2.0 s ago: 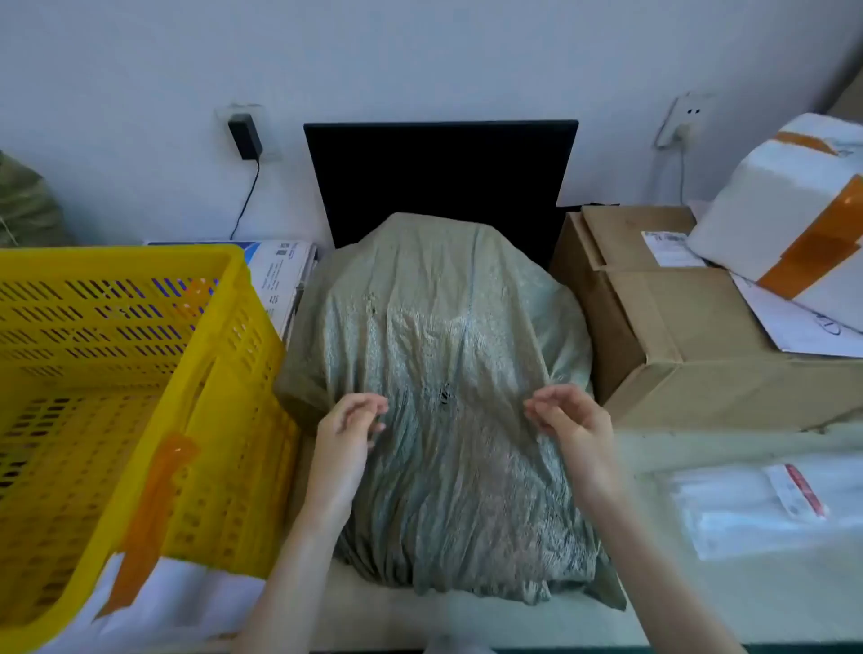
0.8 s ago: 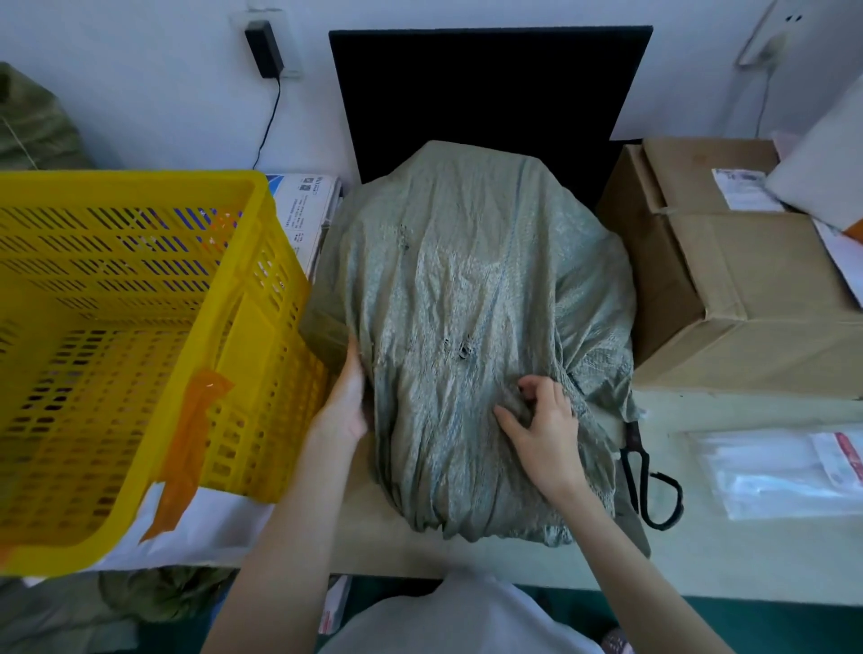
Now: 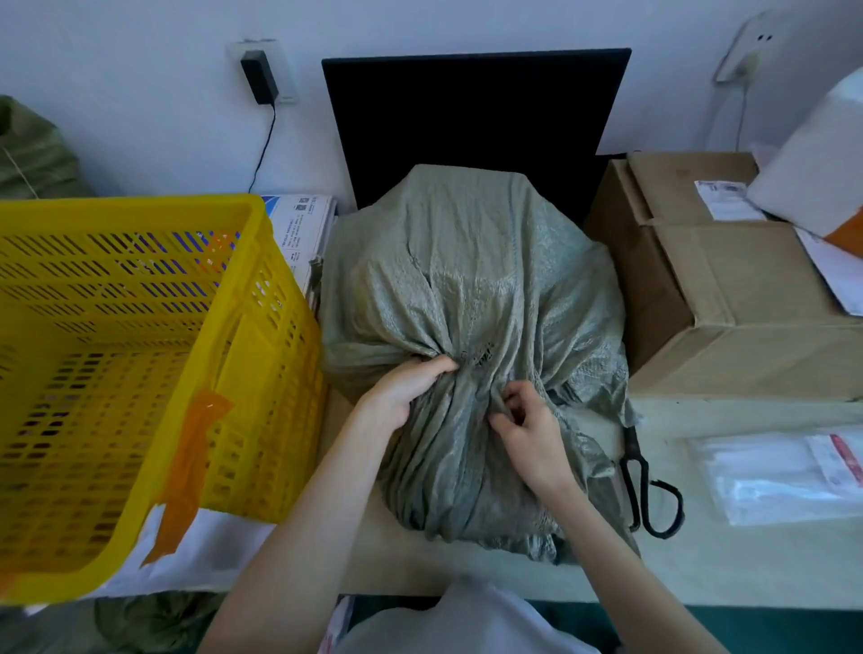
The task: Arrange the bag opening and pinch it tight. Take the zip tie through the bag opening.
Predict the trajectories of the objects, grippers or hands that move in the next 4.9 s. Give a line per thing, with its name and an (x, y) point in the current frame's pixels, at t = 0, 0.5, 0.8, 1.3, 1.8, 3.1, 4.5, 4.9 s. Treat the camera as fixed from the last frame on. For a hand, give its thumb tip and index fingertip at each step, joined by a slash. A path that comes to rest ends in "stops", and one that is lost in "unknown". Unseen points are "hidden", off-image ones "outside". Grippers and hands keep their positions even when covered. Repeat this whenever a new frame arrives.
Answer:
black scissors: (645, 483) (645, 483) (645, 483) (645, 483) (645, 483) (640, 447) (660, 483) (660, 483)
left hand: (463, 365)/(462, 375) (464, 368)/(473, 368) (485, 352)/(476, 377) (503, 383)/(494, 389) (497, 352)/(499, 381) (513, 384)/(508, 393) stops
right hand: (493, 415)/(495, 400) (497, 419)/(494, 391) (512, 424)/(508, 388) (490, 451)/(472, 420) (524, 408)/(534, 370) (634, 455)/(631, 438) (717, 514)/(720, 514) (729, 484)/(712, 469)

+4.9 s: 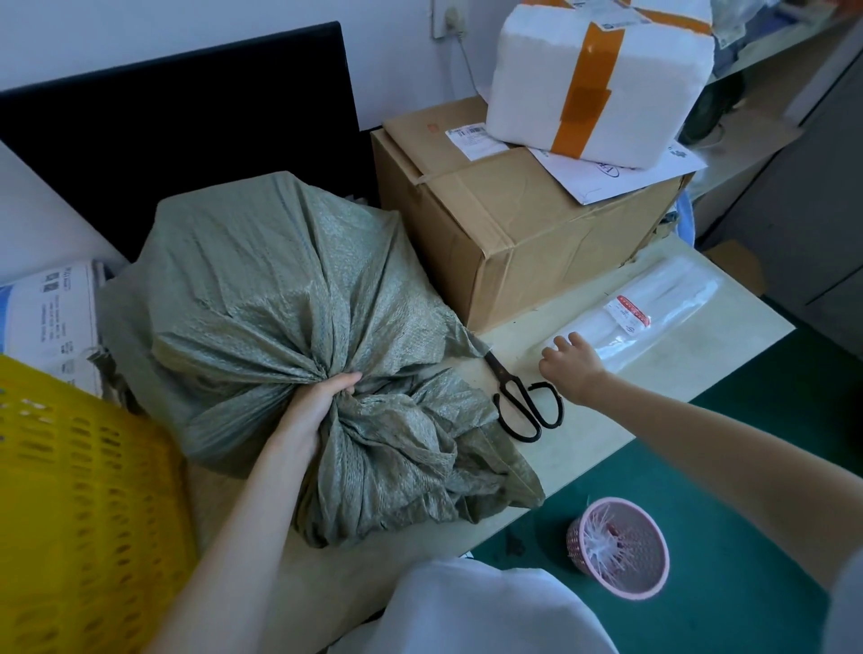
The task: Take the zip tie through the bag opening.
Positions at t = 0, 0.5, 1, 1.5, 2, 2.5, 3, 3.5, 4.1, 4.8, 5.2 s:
green woven sack: (307, 351) (309, 355) (312, 356) (310, 356) (307, 358) (308, 359) (308, 360) (310, 360) (311, 363) (311, 368) (311, 371)
white zip tie: hidden hidden hidden hidden (483, 290) (485, 296) (456, 327) (444, 308) (428, 306) (367, 223) (364, 368)
right hand: (567, 369)/(553, 364) (573, 372)/(567, 377) (565, 372)/(559, 375) (548, 380)/(528, 367) (483, 298)/(484, 302) (519, 215)/(516, 217) (481, 257)/(484, 253) (499, 214)/(503, 209) (418, 312)/(412, 315) (411, 294)/(402, 293) (426, 363)/(443, 370)

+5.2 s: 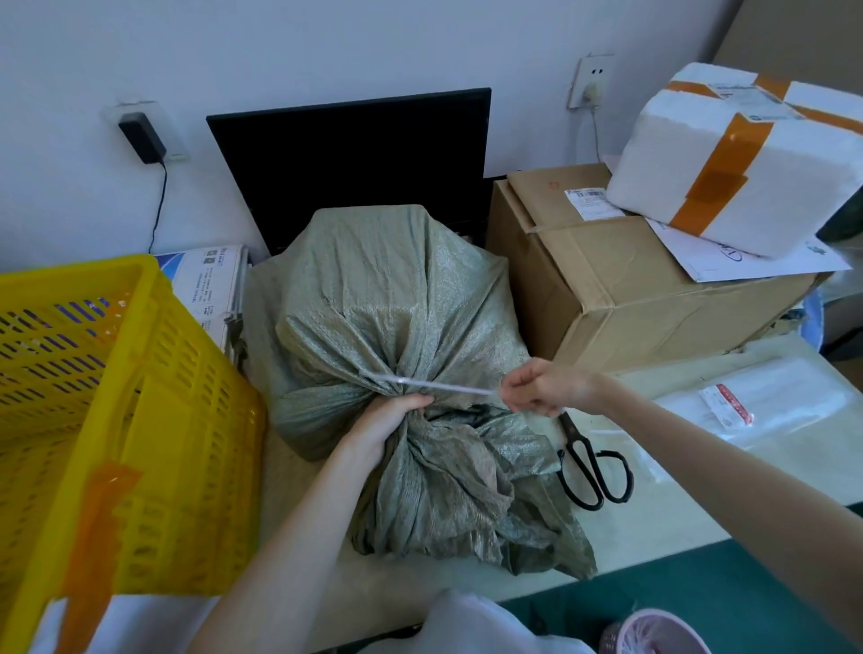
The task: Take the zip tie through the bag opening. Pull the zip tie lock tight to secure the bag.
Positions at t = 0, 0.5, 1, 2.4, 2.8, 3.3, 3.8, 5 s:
white zip tie: (445, 387) (486, 416) (465, 416) (349, 427) (346, 413) (458, 382) (463, 375) (409, 377)
left hand: (435, 397)/(432, 408) (438, 398)/(431, 409) (435, 400)/(429, 409) (326, 424)/(333, 434) (293, 411)/(294, 417) (339, 395)/(330, 392) (352, 386)/(352, 372) (384, 390)/(397, 390)
right hand: (503, 398)/(519, 408) (515, 416)/(512, 429) (498, 412)/(491, 422) (438, 411)/(461, 423) (489, 400)/(480, 407) (476, 372)/(467, 371) (465, 361)/(452, 361) (440, 376)/(434, 382)

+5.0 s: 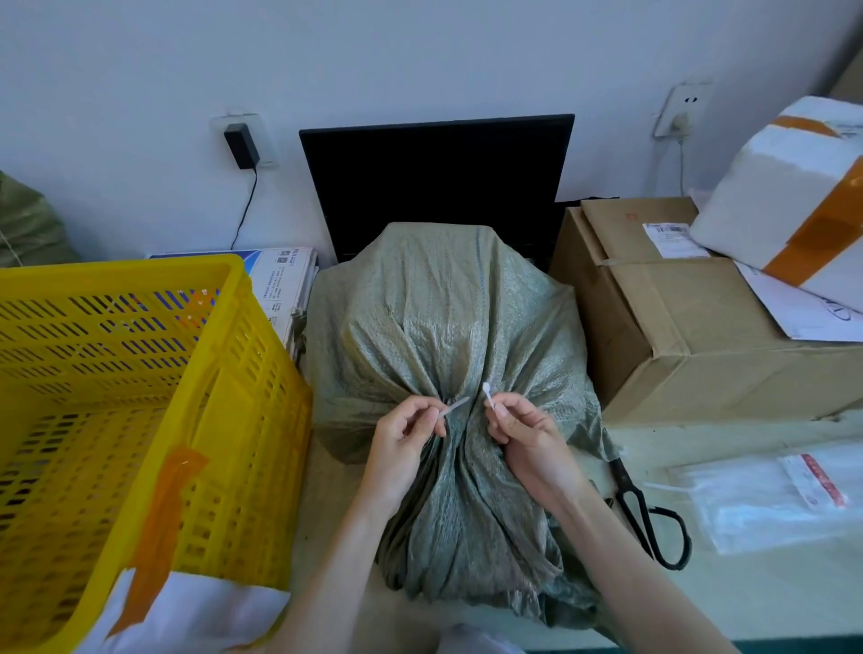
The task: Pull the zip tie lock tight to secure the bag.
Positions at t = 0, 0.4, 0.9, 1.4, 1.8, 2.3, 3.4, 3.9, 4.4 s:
white zip tie: (461, 402) (465, 401) (461, 406) (457, 412) (467, 411) (472, 411) (505, 417) (499, 401) (511, 412)
left hand: (434, 411)/(448, 413) (439, 403)/(444, 424) (439, 403)/(441, 427) (452, 406)/(454, 412) (459, 412)/(460, 416) (469, 410)/(465, 416) (456, 425)/(455, 431) (459, 430)/(464, 423) (465, 430)/(468, 425)
right hand: (495, 406)/(487, 410) (492, 410)/(498, 427) (481, 417)/(485, 426) (458, 414)/(469, 429) (490, 387)/(484, 418) (483, 395)/(491, 427) (569, 389)/(577, 422) (544, 380)/(547, 420) (537, 388)/(548, 425)

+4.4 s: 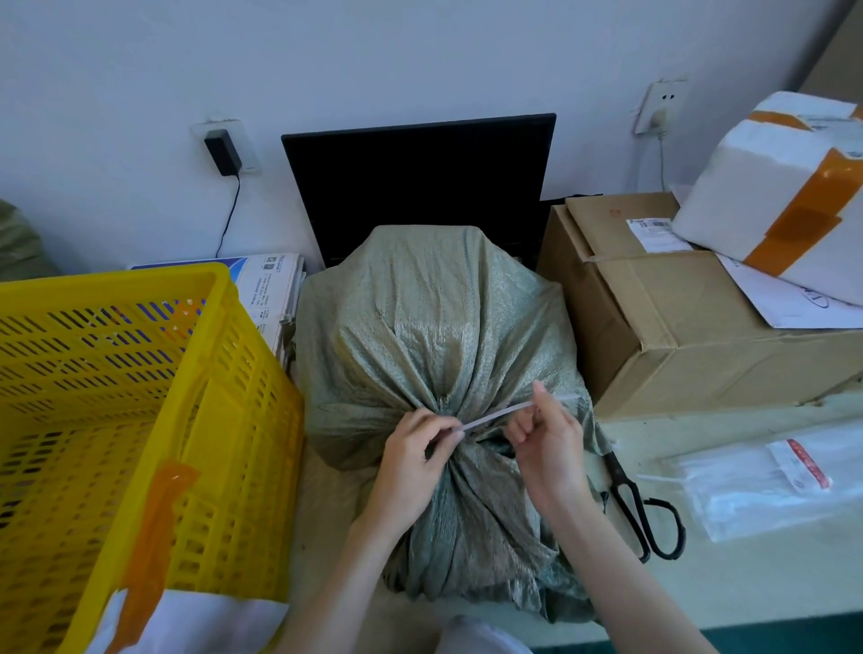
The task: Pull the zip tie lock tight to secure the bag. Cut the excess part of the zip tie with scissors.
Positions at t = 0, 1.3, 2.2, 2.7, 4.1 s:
white zip tie: (504, 411) (537, 410) (539, 416) (536, 410) (530, 392)
black scissors: (638, 506) (638, 506) (638, 506) (638, 506) (642, 478)
left hand: (460, 431)/(462, 426) (454, 434)/(453, 435) (450, 438)/(452, 436) (448, 441)/(450, 441) (444, 439)/(443, 437)
right hand: (530, 386)/(541, 423) (545, 388)/(559, 440) (554, 393)/(566, 444) (547, 447)/(551, 462) (627, 505)/(644, 507)

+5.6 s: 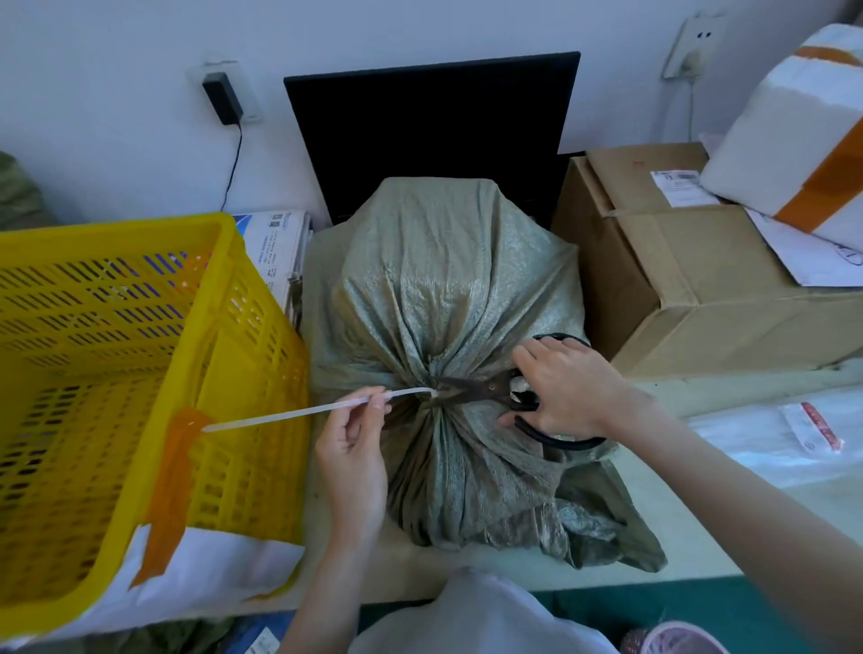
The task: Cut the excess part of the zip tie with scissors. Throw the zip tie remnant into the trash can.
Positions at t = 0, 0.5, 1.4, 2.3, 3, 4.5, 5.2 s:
white zip tie: (324, 407) (325, 417) (335, 410) (334, 408) (406, 399) (468, 401) (586, 468)
black scissors: (510, 391) (488, 386) (491, 397) (523, 393) (659, 456) (627, 439) (674, 468)
left hand: (376, 400)/(382, 390) (372, 407)/(375, 398) (372, 402)/(378, 394) (355, 400)/(361, 392) (425, 397)/(433, 393) (490, 408)/(499, 408) (595, 467)/(612, 482)
right hand: (495, 418)/(523, 367) (477, 397)/(487, 355) (489, 399)/(498, 371) (516, 398)/(550, 400) (654, 460)/(681, 479) (644, 445)/(640, 438) (690, 542)/(672, 566)

